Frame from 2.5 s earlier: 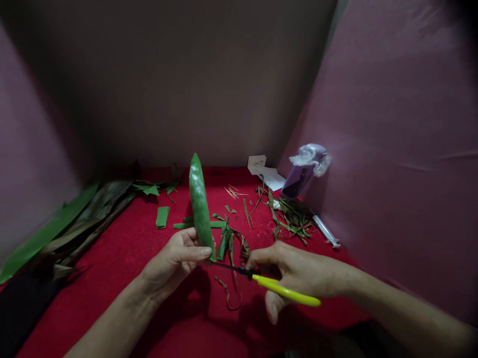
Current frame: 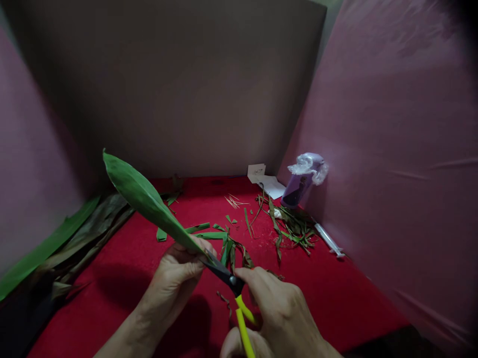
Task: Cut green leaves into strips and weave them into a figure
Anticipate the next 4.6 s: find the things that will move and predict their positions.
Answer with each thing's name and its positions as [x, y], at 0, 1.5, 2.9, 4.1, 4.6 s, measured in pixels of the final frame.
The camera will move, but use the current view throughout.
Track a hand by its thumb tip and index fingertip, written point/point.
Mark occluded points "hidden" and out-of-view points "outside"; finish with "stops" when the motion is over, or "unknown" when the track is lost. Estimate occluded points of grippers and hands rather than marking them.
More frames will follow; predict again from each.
broad glossy green leaf: [149, 203] [158, 202] [172, 209] [131, 212] [162, 215]
yellow-handled scissors: [240, 305] [242, 303] [247, 261] [255, 268] [255, 267]
left hand: [211, 261]/[203, 250] [210, 258]/[204, 249] [219, 259]/[214, 250] [221, 273]/[211, 268] [216, 264]/[209, 260]
right hand: [219, 331]/[238, 278] [230, 315]/[236, 281] [226, 268]/[228, 245] [223, 273]/[231, 252] [225, 268]/[234, 248]

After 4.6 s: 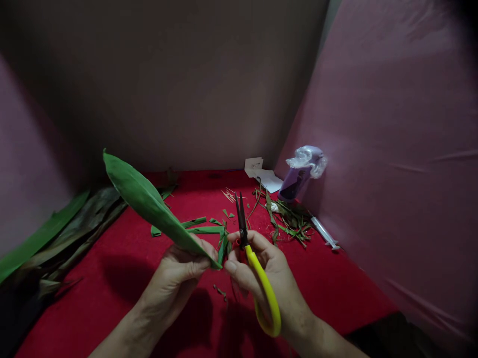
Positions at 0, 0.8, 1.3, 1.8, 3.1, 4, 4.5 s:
broad glossy green leaf: [154, 209] [190, 217] [192, 213] [196, 210] [210, 213] [206, 214] [148, 190]
yellow-handled scissors: [253, 262] [249, 263] [245, 259] [237, 242] [246, 235] [247, 238] [235, 273]
left hand: [213, 259]/[205, 255] [216, 259]/[216, 243] [223, 262]/[222, 251] [208, 238]/[214, 231] [221, 242]/[223, 228] [221, 243]/[218, 228] [180, 217]/[171, 206]
right hand: [222, 263]/[231, 242] [224, 261]/[228, 241] [224, 256]/[230, 237] [215, 255]/[218, 230] [227, 243]/[230, 224] [231, 244]/[231, 225] [217, 291]/[218, 276]

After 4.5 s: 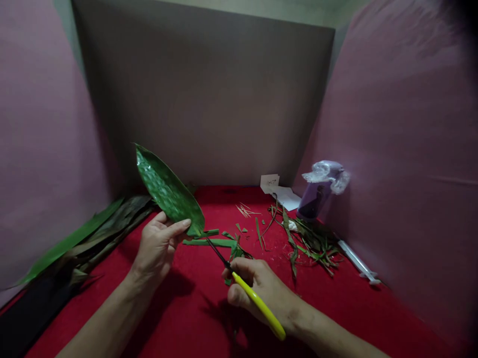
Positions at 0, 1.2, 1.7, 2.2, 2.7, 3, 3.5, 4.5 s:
broad glossy green leaf: [170, 193] [183, 194] [185, 197] [186, 194] [188, 196] [185, 195] [191, 200] [191, 197]
yellow-handled scissors: [243, 285] [248, 277] [245, 281] stops
left hand: [193, 220]/[187, 210] [209, 231]/[202, 219] [210, 229]/[204, 219] [210, 231]/[203, 220] [212, 233]/[205, 222] [210, 231]/[204, 219] [213, 235]/[208, 224] [215, 234]/[207, 224]
right hand: [222, 299]/[226, 287] [235, 279]/[223, 278] [225, 290]/[222, 278] [227, 286]/[223, 279] [228, 286]/[222, 278] [226, 289]/[222, 279] [227, 287]/[222, 277] [225, 291]/[223, 277]

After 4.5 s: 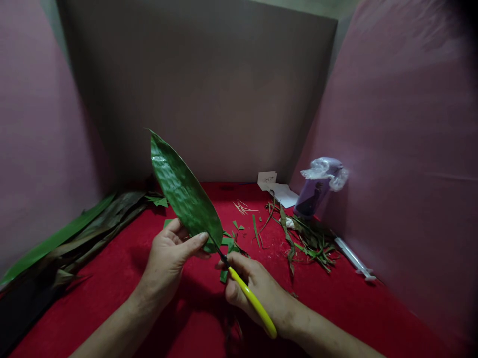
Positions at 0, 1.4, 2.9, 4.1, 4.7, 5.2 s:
broad glossy green leaf: [185, 193] [182, 191] [190, 198] [195, 202] [198, 205] [202, 207]
left hand: [211, 232]/[203, 221] [212, 235]/[203, 223] [211, 234]/[205, 223] [214, 237]/[208, 225] [217, 241]/[212, 229] [218, 242]/[213, 229]
right hand: [222, 292]/[220, 276] [228, 286]/[219, 276] [217, 285]/[221, 284] [222, 286]/[224, 291] [224, 287]/[227, 287] [220, 285]/[218, 285]

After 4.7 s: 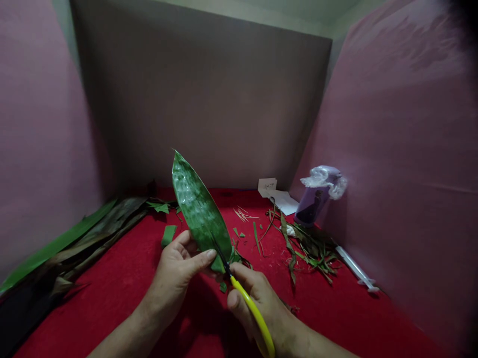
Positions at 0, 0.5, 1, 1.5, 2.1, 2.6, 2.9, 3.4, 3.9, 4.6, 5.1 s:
broad glossy green leaf: [201, 212] [204, 215] [191, 215] [195, 218] [196, 219] [196, 219] [196, 221] stops
left hand: [219, 249]/[214, 236] [220, 250]/[215, 236] [206, 237]/[204, 235] [209, 237]/[208, 237] [209, 239]/[208, 238] [208, 239]/[208, 238] [210, 241]/[211, 240] stops
right hand: [226, 297]/[228, 296] [222, 294]/[219, 295] [219, 309]/[222, 304] [223, 310]/[217, 288] [214, 308]/[223, 301] [224, 314]/[225, 292] [221, 308]/[224, 291] [214, 307]/[223, 292] [214, 304]/[223, 291] [220, 301]/[225, 290] [222, 302]/[214, 284]

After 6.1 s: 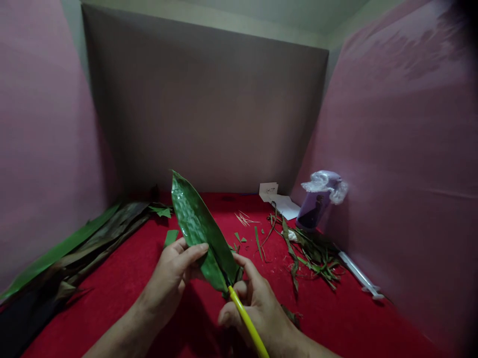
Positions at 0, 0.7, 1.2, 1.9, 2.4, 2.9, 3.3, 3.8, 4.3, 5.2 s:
broad glossy green leaf: [199, 229] [186, 227] [203, 222] [208, 227] [210, 228] [211, 229] [212, 230] [203, 233] [206, 236] [204, 238]
yellow-handled scissors: [237, 300] [224, 307] [235, 297] [241, 296] [242, 295] [241, 294] [241, 294] [239, 302] stops
left hand: [210, 244]/[212, 242] [213, 245]/[207, 244] [208, 239]/[209, 237] [213, 244]/[212, 249] [217, 249]/[218, 251] [218, 250]/[218, 253] [217, 249]/[218, 253] [210, 243]/[211, 244] [214, 247]/[213, 246] [210, 242]/[210, 245]
right hand: [215, 318]/[228, 255] [217, 317]/[212, 267] [216, 309]/[219, 262] [226, 318]/[221, 292] [231, 314]/[222, 290] [231, 310]/[223, 293] [226, 306]/[222, 293] [231, 325]/[223, 303] [233, 323]/[221, 300] [223, 322]/[222, 304]

